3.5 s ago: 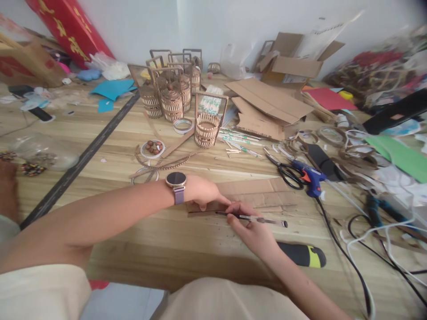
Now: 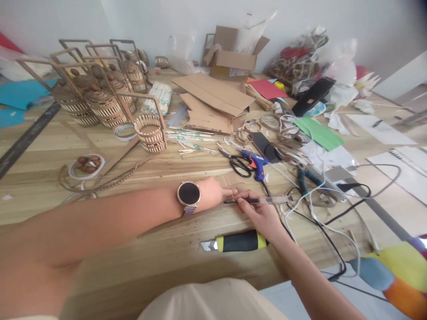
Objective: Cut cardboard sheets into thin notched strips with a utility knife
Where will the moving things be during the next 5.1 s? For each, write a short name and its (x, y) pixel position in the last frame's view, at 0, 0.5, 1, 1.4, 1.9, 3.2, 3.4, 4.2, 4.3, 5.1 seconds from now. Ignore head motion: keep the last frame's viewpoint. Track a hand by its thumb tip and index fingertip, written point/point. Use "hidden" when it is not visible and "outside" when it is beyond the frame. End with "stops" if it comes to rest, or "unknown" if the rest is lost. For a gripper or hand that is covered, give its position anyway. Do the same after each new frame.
yellow and black utility knife: (236, 242) (236, 242) (236, 242) (236, 242) (233, 242) (234, 243) (226, 227) (189, 212) (189, 212) (182, 209)
black and white pen: (257, 201) (277, 193) (232, 162) (208, 165) stops
wide rectangular cardboard piece: hidden hidden (216, 196) (202, 199) (196, 199) (189, 200) (188, 198) (193, 193) stops
right hand: (238, 198)/(236, 202) (259, 190)/(257, 194) (237, 164)/(235, 162) (224, 179)/(221, 175) (236, 245)/(227, 231) (226, 249)/(219, 235) (213, 222)/(215, 225) (190, 213)/(191, 208) (191, 212)/(191, 209) (191, 211)/(185, 204)

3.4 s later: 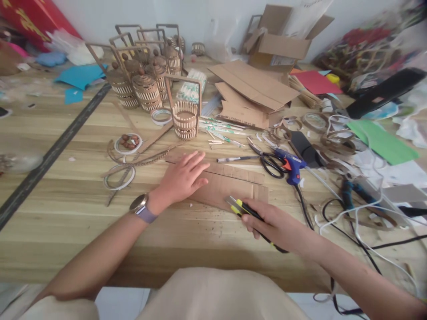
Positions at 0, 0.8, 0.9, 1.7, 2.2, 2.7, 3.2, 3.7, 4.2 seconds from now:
yellow and black utility knife: (257, 222) (216, 200) (216, 200) (209, 196) (210, 198) (211, 199) (213, 200) (216, 201) (222, 203)
right hand: (240, 214)/(241, 219) (215, 201)/(215, 198) (215, 201)/(215, 198) (216, 200)/(209, 192) (227, 200)/(213, 194) (230, 200)/(217, 196) (233, 199)/(222, 200) (235, 200)/(226, 202) (243, 203)/(230, 204)

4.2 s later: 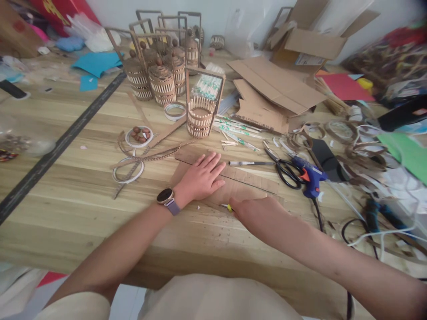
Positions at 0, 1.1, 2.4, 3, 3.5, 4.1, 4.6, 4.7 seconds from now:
yellow and black utility knife: (231, 208) (235, 209) (243, 215) (251, 218) (258, 221) (265, 224) (268, 226) (270, 227)
right hand: (254, 212)/(239, 210) (256, 215)/(243, 211) (274, 219)/(254, 216) (280, 224)/(258, 218) (285, 227)/(259, 213) (291, 227)/(262, 210) (290, 231)/(270, 219) unknown

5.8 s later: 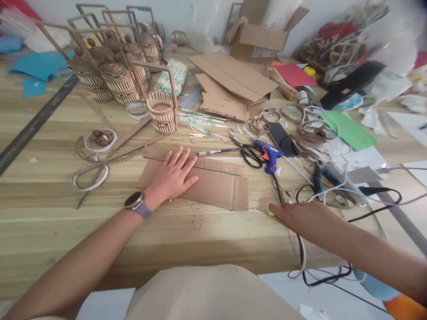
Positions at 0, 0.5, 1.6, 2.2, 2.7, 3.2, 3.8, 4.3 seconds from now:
yellow and black utility knife: (272, 213) (221, 201) (242, 206) (261, 212) (274, 207) (231, 200) (190, 194) (187, 195)
right hand: (284, 213)/(281, 214) (221, 203)/(223, 198) (252, 204)/(245, 199) (265, 213)/(266, 212) (252, 202)/(251, 196) unknown

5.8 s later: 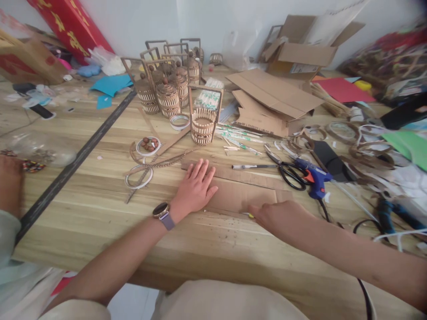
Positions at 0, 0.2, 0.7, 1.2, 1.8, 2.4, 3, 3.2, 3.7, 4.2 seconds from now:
yellow and black utility knife: (252, 215) (261, 209) (213, 206) (209, 207) (220, 209) (305, 209) (355, 177) (315, 188) (266, 207) (236, 198)
wide rectangular cardboard piece: (234, 196) (234, 197) (236, 191) (235, 189) (235, 192) (237, 201) (242, 190) (217, 179) (220, 210) (218, 210)
left hand: (216, 187)/(214, 169) (211, 183)/(212, 168) (207, 180)/(212, 167) (208, 180)/(212, 167) (209, 182)/(213, 168) (219, 196)/(217, 176) (222, 187)/(219, 189) (218, 186)/(211, 185) (224, 237)/(213, 246) (223, 178)/(222, 161)
right hand: (268, 214)/(252, 211) (258, 212)/(251, 210) (218, 209)/(219, 207) (225, 212)/(217, 207) (244, 215)/(227, 210) (289, 210)/(294, 209) (322, 170)/(325, 151) (284, 174)/(286, 167) (258, 212)/(254, 204) (239, 201)/(239, 199)

